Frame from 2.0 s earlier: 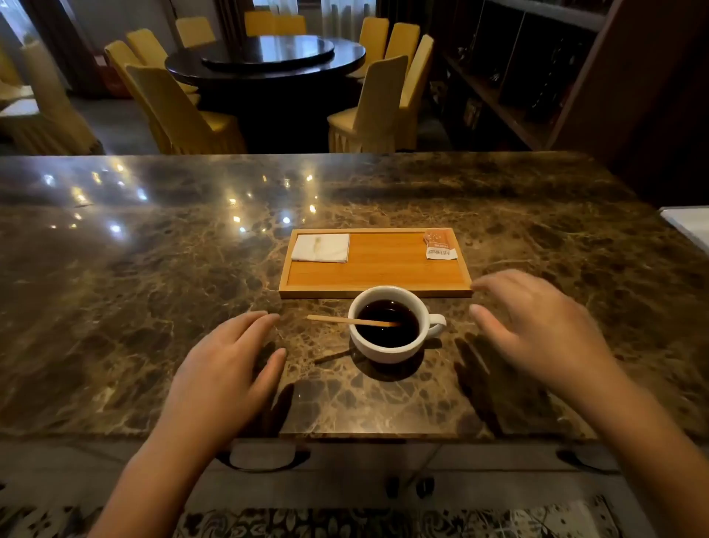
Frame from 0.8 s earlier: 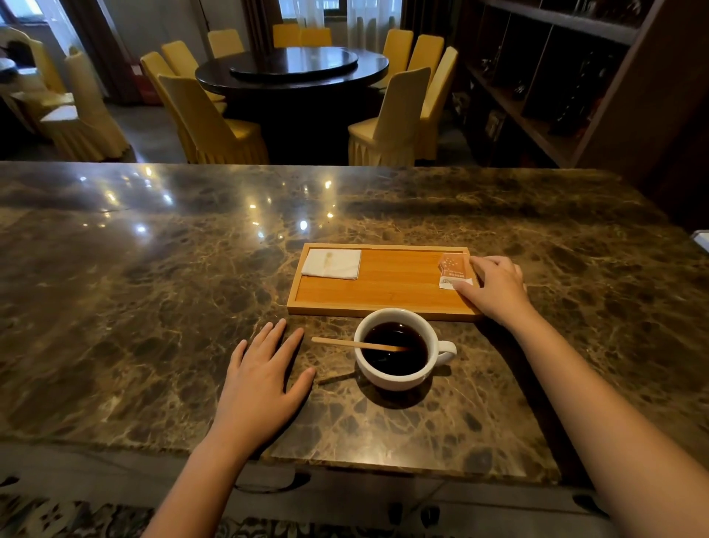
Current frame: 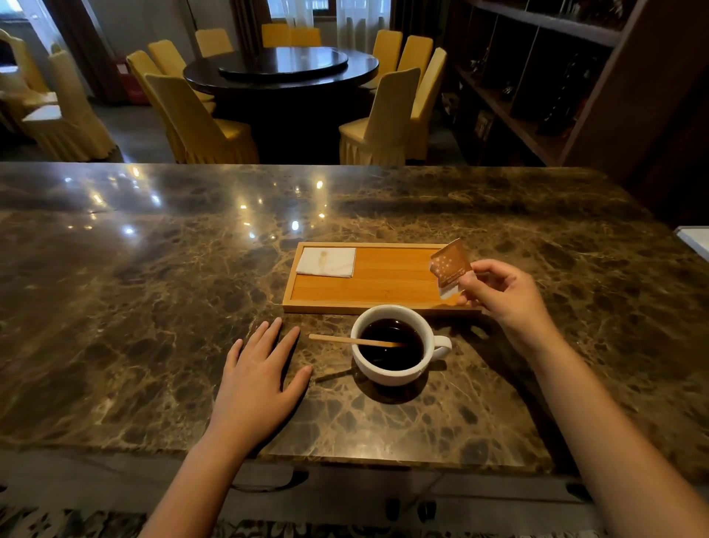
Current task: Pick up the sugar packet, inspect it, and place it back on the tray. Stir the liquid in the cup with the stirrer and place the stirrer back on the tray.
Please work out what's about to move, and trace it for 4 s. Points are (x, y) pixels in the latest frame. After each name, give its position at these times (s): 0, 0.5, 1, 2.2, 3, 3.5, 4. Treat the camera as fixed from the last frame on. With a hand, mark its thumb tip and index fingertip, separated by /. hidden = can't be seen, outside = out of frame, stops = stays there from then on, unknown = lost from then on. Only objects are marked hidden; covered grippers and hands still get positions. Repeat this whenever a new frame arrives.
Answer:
brown and white sugar packet: (451, 268) (419, 300) (430, 283) (443, 265) stops
wooden stirrer: (354, 341) (354, 341) (354, 341) (354, 341) (354, 341) (397, 330) (444, 317)
right hand: (459, 277)/(455, 270) (437, 293)/(424, 280) (445, 286)/(440, 278) (453, 268)/(458, 255) (409, 265)/(411, 244) (320, 338)/(319, 333) (443, 300)/(430, 298)

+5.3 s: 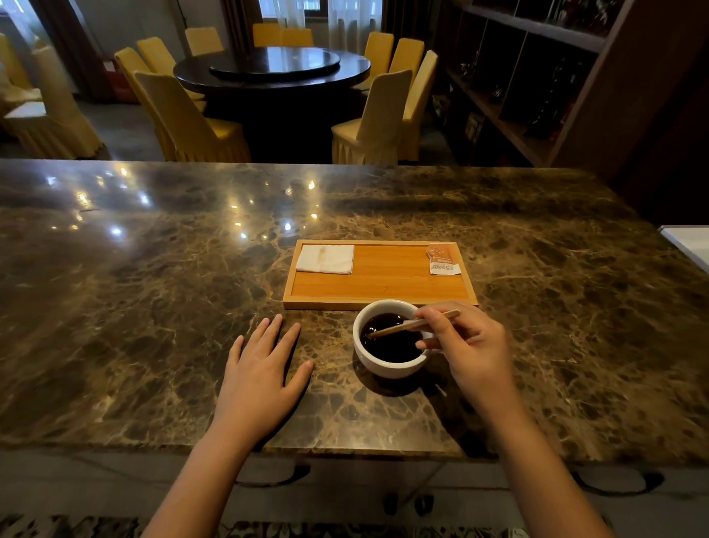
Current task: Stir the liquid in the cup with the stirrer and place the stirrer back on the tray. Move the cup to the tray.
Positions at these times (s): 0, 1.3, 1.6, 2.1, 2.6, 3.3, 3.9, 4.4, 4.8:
wooden stirrer: (413, 324) (435, 333) (428, 336) (458, 306) (410, 236) (353, 269) (313, 293) (316, 285) (316, 285)
right hand: (426, 311)/(414, 315) (437, 322)/(425, 330) (443, 313)/(439, 310) (506, 262)/(481, 269) (423, 218)/(410, 212) (312, 280)/(312, 275) (306, 306)/(309, 289) (421, 317)/(414, 301) (435, 337)/(429, 348)

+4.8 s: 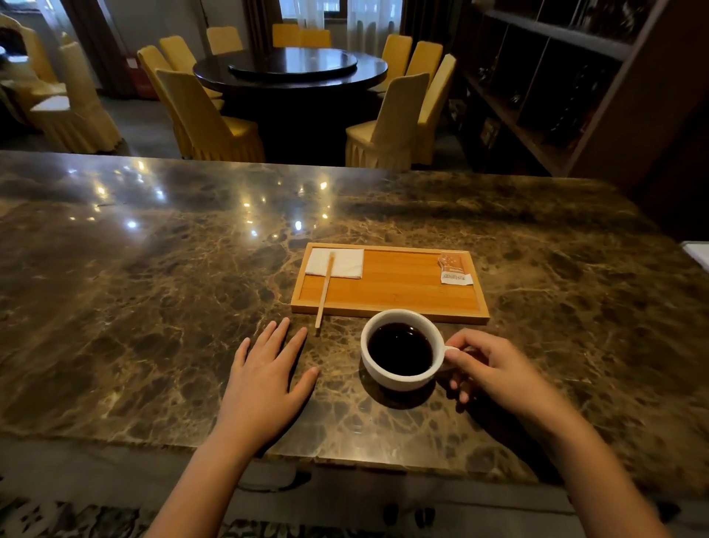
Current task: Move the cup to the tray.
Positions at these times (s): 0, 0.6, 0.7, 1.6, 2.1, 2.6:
white coffee cup: (401, 349) (406, 321) (408, 301) (409, 273) (406, 262) (405, 261)
right hand: (445, 350)/(438, 361) (449, 321)/(437, 334) (449, 303)/(437, 317) (444, 275)/(432, 286) (444, 254)/(434, 260) (456, 262)/(459, 260)

